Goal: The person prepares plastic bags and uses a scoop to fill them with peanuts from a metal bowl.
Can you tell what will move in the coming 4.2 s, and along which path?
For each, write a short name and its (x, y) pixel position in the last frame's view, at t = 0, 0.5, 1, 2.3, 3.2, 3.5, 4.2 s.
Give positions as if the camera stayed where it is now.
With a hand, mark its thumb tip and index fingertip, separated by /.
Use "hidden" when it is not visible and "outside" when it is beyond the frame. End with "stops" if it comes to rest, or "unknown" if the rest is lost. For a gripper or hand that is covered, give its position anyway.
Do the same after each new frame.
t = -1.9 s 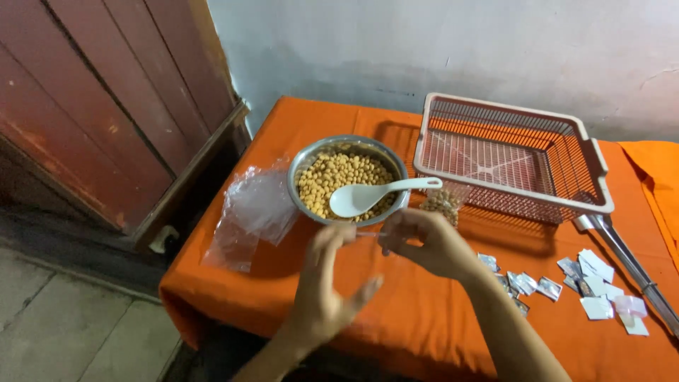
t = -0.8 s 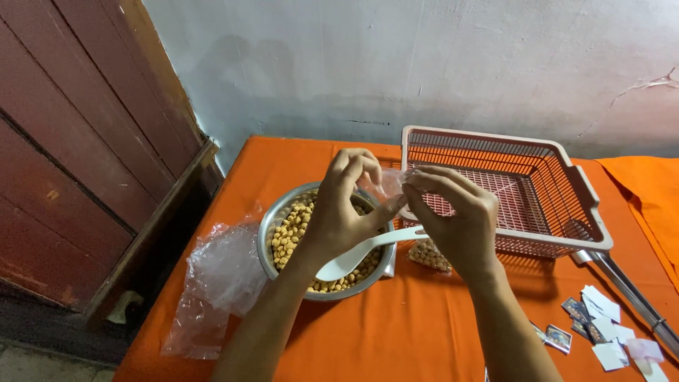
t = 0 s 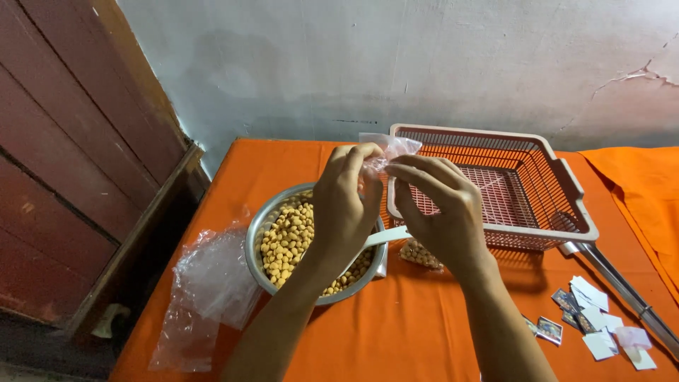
small clear plastic bag: (386, 153) (376, 150) (385, 156) (381, 161) (376, 143) (369, 150) (379, 148)
left hand: (370, 172)/(381, 153) (369, 168)/(358, 145) (382, 186)/(384, 169) (377, 188)/(365, 164) (363, 175)/(369, 152) (377, 179)/(368, 171) (364, 170)/(366, 151)
right hand: (400, 177)/(386, 172) (390, 176)/(382, 181) (404, 169)/(394, 157) (383, 198)/(394, 164) (412, 173)/(404, 160) (402, 176)/(403, 178) (406, 175)/(401, 161)

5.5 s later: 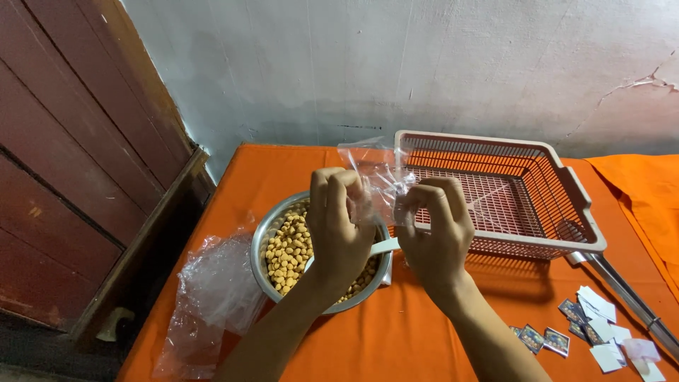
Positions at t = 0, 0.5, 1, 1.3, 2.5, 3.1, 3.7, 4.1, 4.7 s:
small clear plastic bag: (378, 177) (384, 175) (387, 175) (389, 178) (397, 203) (406, 212) (391, 220) (378, 247) (342, 185)
white plastic scoop: (377, 247) (377, 247) (377, 247) (377, 247) (377, 247) (377, 247) (377, 247) (377, 247) (347, 262)
left hand: (366, 181)/(362, 192) (368, 187)/(363, 195) (367, 181)/(369, 187) (358, 183)/(354, 189) (391, 206)/(391, 185) (418, 256)/(422, 191) (407, 227)/(409, 199) (401, 275)/(416, 215) (369, 210)/(360, 158)
right hand: (412, 193)/(409, 201) (418, 187)/(417, 199) (418, 186)/(419, 200) (424, 184)/(425, 201) (422, 197)/(419, 187) (417, 208)/(418, 175) (398, 229)/(384, 235) (395, 257)/(378, 242) (371, 250)/(367, 238)

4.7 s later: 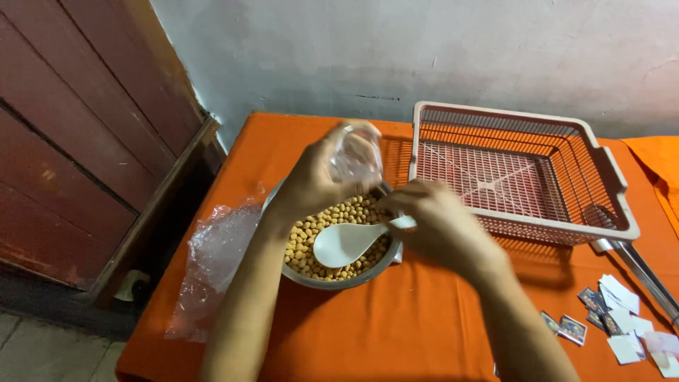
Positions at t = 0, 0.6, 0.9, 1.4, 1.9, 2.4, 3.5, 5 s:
small clear plastic bag: (356, 157) (343, 138) (348, 136) (347, 171) (354, 185) (339, 162) (341, 166) (328, 154)
white plastic scoop: (359, 239) (374, 184) (366, 190) (405, 176) (388, 147) (381, 186) (412, 164) (355, 214)
left hand: (384, 185)/(378, 128) (366, 155)/(359, 114) (372, 151)/(362, 113) (367, 185)/(367, 157) (374, 198)/(380, 185) (344, 154)/(359, 143) (356, 161)/(362, 153) (357, 157)/(349, 144)
right hand: (384, 228)/(381, 215) (384, 185)/(383, 178) (371, 187)/(370, 179) (416, 179)/(414, 167) (406, 172)/(405, 138) (393, 196)/(381, 174) (427, 179)/(426, 156) (368, 222)/(359, 200)

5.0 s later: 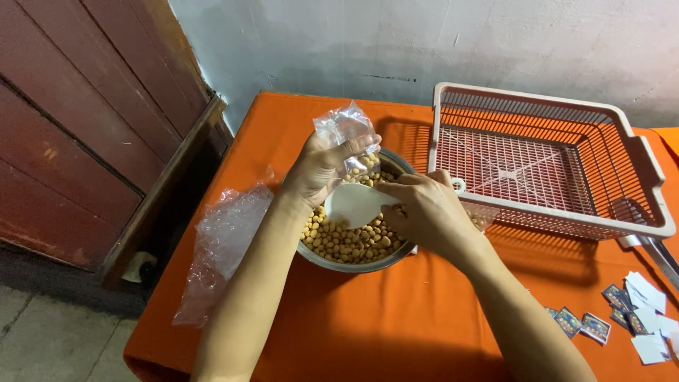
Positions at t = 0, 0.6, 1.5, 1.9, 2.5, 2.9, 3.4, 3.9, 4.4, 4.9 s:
small clear plastic bag: (349, 138) (357, 160) (360, 158) (349, 146) (372, 178) (375, 180) (351, 147) (350, 146) (373, 176) (375, 177)
white plastic scoop: (371, 203) (422, 163) (377, 200) (377, 213) (428, 144) (400, 138) (371, 218) (387, 207) (422, 138) (402, 140)
left hand: (381, 142)/(371, 127) (381, 167)/(379, 139) (380, 160)/(379, 139) (371, 143)/(364, 125) (387, 194)/(395, 171) (399, 190)/(399, 194) (368, 148)/(365, 121) (370, 144)/(364, 120) (395, 190)/(397, 165) (398, 188)/(396, 169)
right hand: (387, 211)/(377, 188) (433, 177)/(432, 151) (394, 206)/(386, 189) (396, 217)/(385, 199) (449, 160)/(451, 137) (423, 163)/(427, 140) (392, 224)/(382, 207) (409, 214)/(402, 194) (445, 157)/(447, 134) (427, 161)/(435, 146)

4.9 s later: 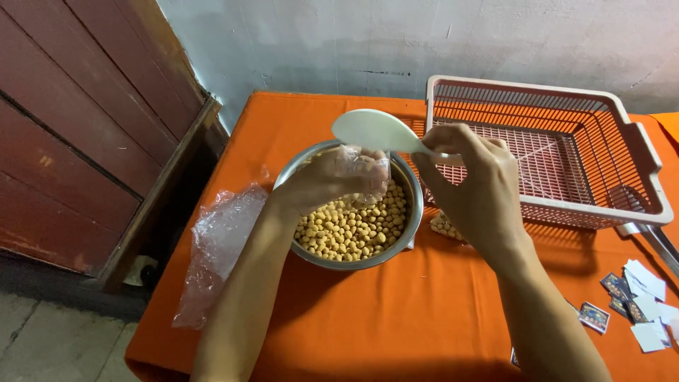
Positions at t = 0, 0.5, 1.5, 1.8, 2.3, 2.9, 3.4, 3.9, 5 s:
small clear plastic bag: (365, 174) (358, 170) (359, 152) (352, 149) (344, 135) (348, 135) (346, 132) (373, 179) (349, 139)
white plastic scoop: (390, 136) (391, 207) (409, 147) (402, 150) (379, 192) (379, 199) (407, 182) (420, 126) (384, 213)
left hand: (388, 184)/(387, 165) (371, 214)/(399, 173) (393, 186)/(377, 130) (382, 181)/(375, 145) (361, 143)/(353, 134) (365, 140)/(355, 123) (366, 139)/(355, 119) (389, 196)/(393, 180) (369, 148)/(363, 128)
right hand: (416, 156)/(423, 140) (414, 202)/(389, 177) (398, 179)/(401, 168) (390, 177)/(391, 160) (398, 200)/(387, 178) (397, 197)/(388, 185) (428, 175)/(419, 166) (442, 150)/(439, 120) (411, 214)/(391, 197)

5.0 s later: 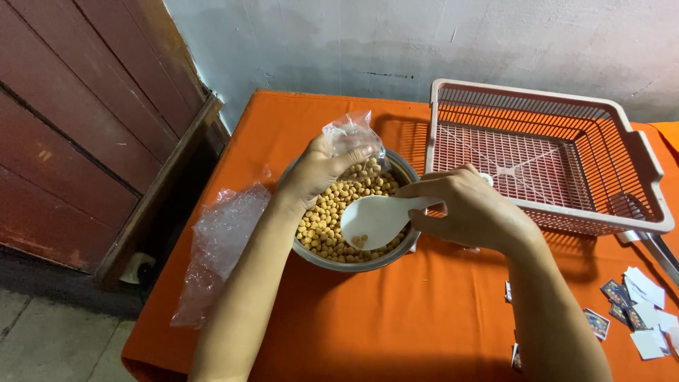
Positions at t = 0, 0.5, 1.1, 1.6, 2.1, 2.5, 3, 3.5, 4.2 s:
small clear plastic bag: (355, 141) (372, 181) (366, 163) (353, 140) (352, 141) (352, 143) (375, 186) (374, 182) (352, 138)
white plastic scoop: (389, 216) (419, 139) (401, 175) (383, 225) (369, 224) (387, 205) (418, 141) (418, 132) (381, 225)
left hand: (376, 151)/(369, 130) (382, 193)/(391, 171) (390, 175)/(388, 149) (366, 145)/(357, 127) (367, 151)/(360, 132) (366, 149)/(358, 134) (391, 198)/(395, 188) (383, 188)/(393, 179) (372, 142)/(364, 126)
right hand: (417, 218)/(396, 200) (450, 160)/(445, 131) (417, 178)/(408, 169) (409, 228)/(396, 213) (388, 225)/(379, 211) (415, 212)/(404, 192) (441, 163)/(444, 138) (440, 152)/(446, 135) (405, 224)/(386, 206)

